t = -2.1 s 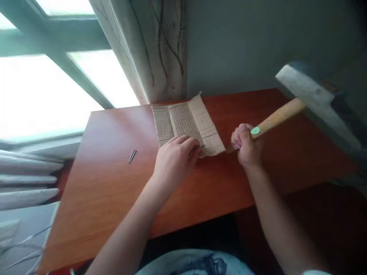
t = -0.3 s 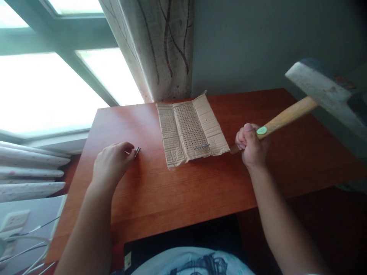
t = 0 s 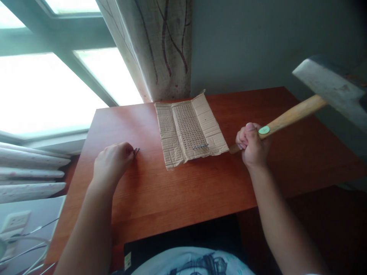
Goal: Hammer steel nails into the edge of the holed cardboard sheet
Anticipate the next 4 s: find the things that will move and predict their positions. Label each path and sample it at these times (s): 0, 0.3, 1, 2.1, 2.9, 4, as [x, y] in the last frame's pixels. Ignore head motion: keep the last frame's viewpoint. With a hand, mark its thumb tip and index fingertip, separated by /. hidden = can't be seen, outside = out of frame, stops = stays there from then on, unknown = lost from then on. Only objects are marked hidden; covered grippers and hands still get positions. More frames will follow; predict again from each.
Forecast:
wooden-handled hammer: [290, 116] [293, 117] [294, 118] [260, 113] [233, 150] [234, 148]
steel nail: [135, 151] [131, 138] [187, 145] [189, 147] stops
left hand: [135, 150]/[133, 155] [134, 145]/[133, 139] [188, 149]/[187, 148] stops
right hand: [248, 123]/[250, 142] [250, 124]/[251, 142] [251, 124]/[252, 142] [240, 131]/[248, 143] [240, 163]/[258, 175] [239, 163]/[259, 176]

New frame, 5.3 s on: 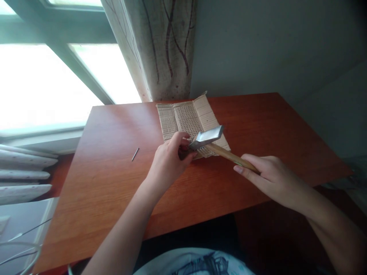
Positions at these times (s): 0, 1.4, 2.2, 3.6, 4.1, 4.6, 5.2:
wooden-handled hammer: [229, 156] [305, 122] [239, 151] [290, 117] [281, 113] [282, 114] [284, 114]
steel nail: [135, 154] [135, 154] [135, 154] [135, 154] [137, 152] [138, 151] [159, 138]
left hand: [191, 154]/[190, 141] [192, 153]/[193, 146] [191, 155]/[191, 138] [191, 154]/[191, 139] [172, 142]/[173, 134] [137, 152]/[134, 155] [163, 144]/[157, 139]
right hand: [235, 167]/[248, 178] [261, 123]/[259, 144] [248, 162]/[260, 171] [253, 119]/[250, 139] [247, 118]/[248, 138] stops

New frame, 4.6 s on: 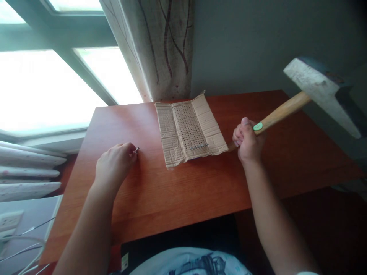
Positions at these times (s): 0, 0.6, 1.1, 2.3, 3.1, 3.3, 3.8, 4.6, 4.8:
wooden-handled hammer: [282, 112] [284, 112] [289, 114] [290, 115] [291, 115] [288, 114] [250, 128] [235, 152] [237, 152]
steel nail: [137, 150] [154, 137] [184, 144] [185, 145] [186, 146] stops
left hand: [136, 152]/[135, 154] [159, 143]/[154, 139] [185, 147]/[184, 146] [186, 148]/[186, 147] [186, 148]/[186, 147] [186, 149]/[186, 148] [187, 149]/[188, 150] stops
right hand: [244, 118]/[245, 139] [245, 118]/[246, 138] [248, 118]/[249, 140] [248, 118]/[249, 140] [248, 118]/[249, 140] [248, 119]/[248, 140] [242, 142]/[251, 149] [239, 164]/[254, 175] [240, 166]/[257, 178]

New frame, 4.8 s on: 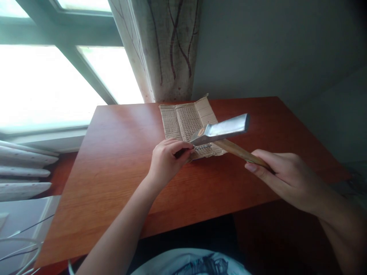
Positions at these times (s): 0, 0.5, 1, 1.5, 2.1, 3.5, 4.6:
wooden-handled hammer: [241, 153] [237, 152] [238, 152] [241, 153] [237, 155] [238, 153] [251, 146]
left hand: [191, 149]/[192, 151] [190, 150]/[192, 151] [191, 149]/[192, 151] [191, 149]/[192, 151] [192, 151]/[192, 151] [191, 153]/[192, 138] [159, 132]/[159, 127]
right hand: [244, 165]/[259, 178] [243, 166]/[258, 178] [243, 166]/[257, 179] [246, 167]/[260, 179] [241, 167]/[255, 180] [240, 167]/[249, 176] [243, 152]/[246, 145]

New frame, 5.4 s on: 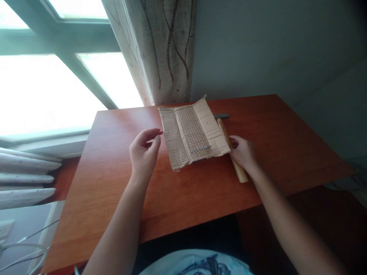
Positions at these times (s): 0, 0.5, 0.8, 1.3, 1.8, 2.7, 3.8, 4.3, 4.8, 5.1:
left hand: [161, 137]/[160, 132] [161, 136]/[160, 132] [161, 137]/[160, 132] [161, 137]/[160, 132] [162, 136]/[160, 132] [161, 138]/[158, 129] [168, 134]/[170, 137] [180, 143]/[182, 138] [183, 144]/[181, 136] [184, 145]/[182, 137]
right hand: [225, 145]/[225, 140] [223, 144]/[223, 141] [223, 144]/[223, 140] [223, 143]/[222, 141] [225, 144]/[224, 140] [224, 147]/[223, 144] [221, 142]/[218, 142] [219, 135]/[211, 131] stops

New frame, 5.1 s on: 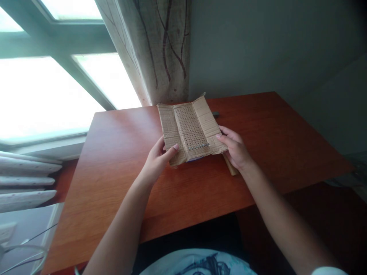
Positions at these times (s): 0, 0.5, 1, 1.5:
holed cardboard sheet: [191, 130] [192, 129] [219, 118] [247, 112]
left hand: [181, 145]/[179, 137] [182, 148]/[181, 140] [208, 142]/[203, 131] [239, 131]/[233, 123]
right hand: [215, 135]/[210, 129] [215, 139]/[209, 136] [243, 130]/[237, 125] [267, 124]/[262, 120]

